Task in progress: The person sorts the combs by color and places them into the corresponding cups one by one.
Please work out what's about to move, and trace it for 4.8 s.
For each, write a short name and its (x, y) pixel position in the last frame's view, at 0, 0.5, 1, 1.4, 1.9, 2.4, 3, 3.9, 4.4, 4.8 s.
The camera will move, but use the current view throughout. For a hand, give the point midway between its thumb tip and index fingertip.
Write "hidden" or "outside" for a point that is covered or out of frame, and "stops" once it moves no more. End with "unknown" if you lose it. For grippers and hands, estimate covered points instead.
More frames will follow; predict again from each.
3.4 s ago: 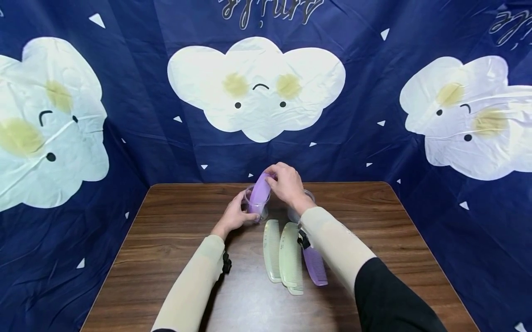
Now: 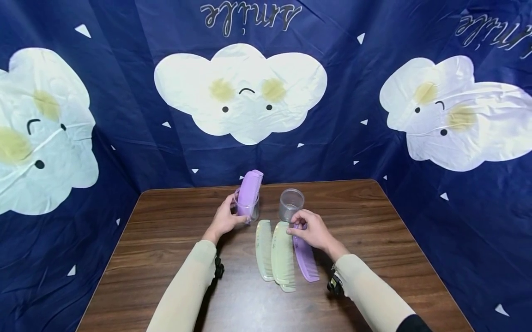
right hand: (283, 228) (289, 229) (292, 229) (294, 229) (293, 230) (293, 232) (299, 232) (302, 233) (300, 231) (299, 224)

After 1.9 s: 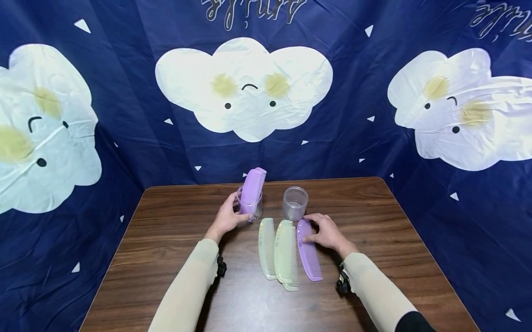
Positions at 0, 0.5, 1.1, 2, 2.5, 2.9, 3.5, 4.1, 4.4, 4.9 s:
purple comb: (308, 250) (307, 251) (309, 254) (311, 261) (310, 259) (308, 250) (295, 231) (290, 217) (289, 209) (282, 198)
right hand: (297, 229) (297, 231) (303, 232) (305, 232) (304, 230) (303, 223) (297, 207) (295, 196) (294, 189) (291, 180)

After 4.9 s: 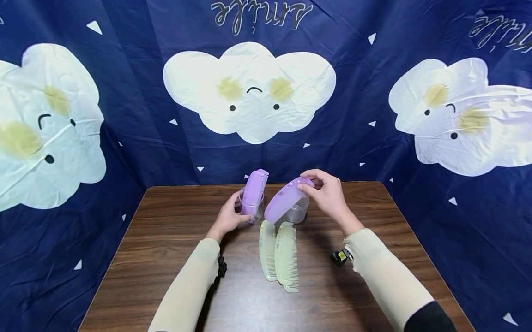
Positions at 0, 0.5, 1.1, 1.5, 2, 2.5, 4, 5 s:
purple comb: (286, 198) (281, 192) (273, 181) (268, 182) (261, 184) (256, 188) (252, 194) (252, 193)
right hand: (294, 182) (289, 176) (281, 166) (274, 165) (265, 169) (258, 173) (248, 175) (256, 175)

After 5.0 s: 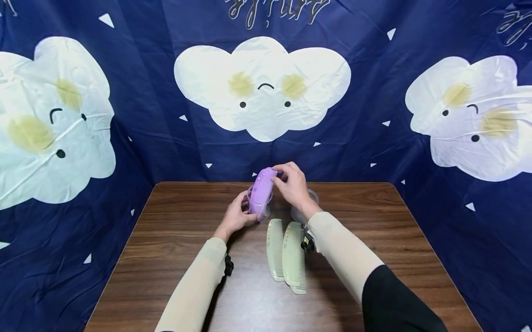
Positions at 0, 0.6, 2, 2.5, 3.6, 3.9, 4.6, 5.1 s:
left hand: (248, 204) (248, 204) (245, 211) (254, 214) (285, 211) (289, 207) (294, 202) (296, 200)
right hand: (265, 174) (267, 185) (283, 208) (287, 222) (288, 244) (289, 247) (287, 257) (284, 265)

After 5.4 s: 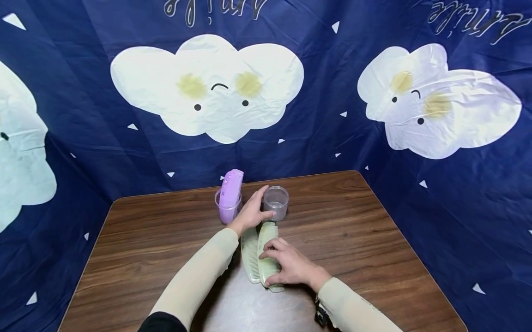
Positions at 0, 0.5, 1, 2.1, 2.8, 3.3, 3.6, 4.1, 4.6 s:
pale green comb: (267, 253) (267, 253) (268, 251) (261, 240) (262, 238) (268, 235) (273, 230) (277, 228) (284, 233)
right hand: (255, 272) (253, 278) (254, 280) (259, 267) (263, 262) (269, 252) (274, 246) (279, 240) (285, 243)

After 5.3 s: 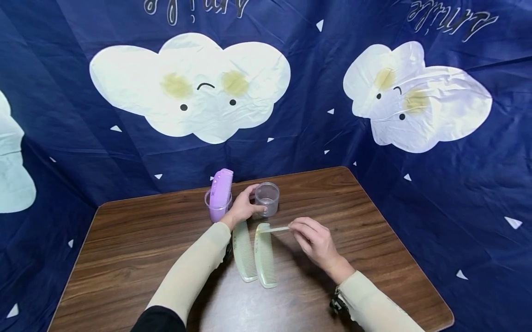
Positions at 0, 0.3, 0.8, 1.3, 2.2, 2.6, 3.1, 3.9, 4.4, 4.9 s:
pale green comb: (280, 229) (282, 226) (283, 217) (287, 205) (296, 186) (291, 183) (286, 183) (280, 182) (278, 183) (275, 187)
right hand: (285, 229) (288, 224) (296, 209) (302, 195) (312, 176) (306, 172) (296, 168) (287, 164) (281, 163) (276, 166)

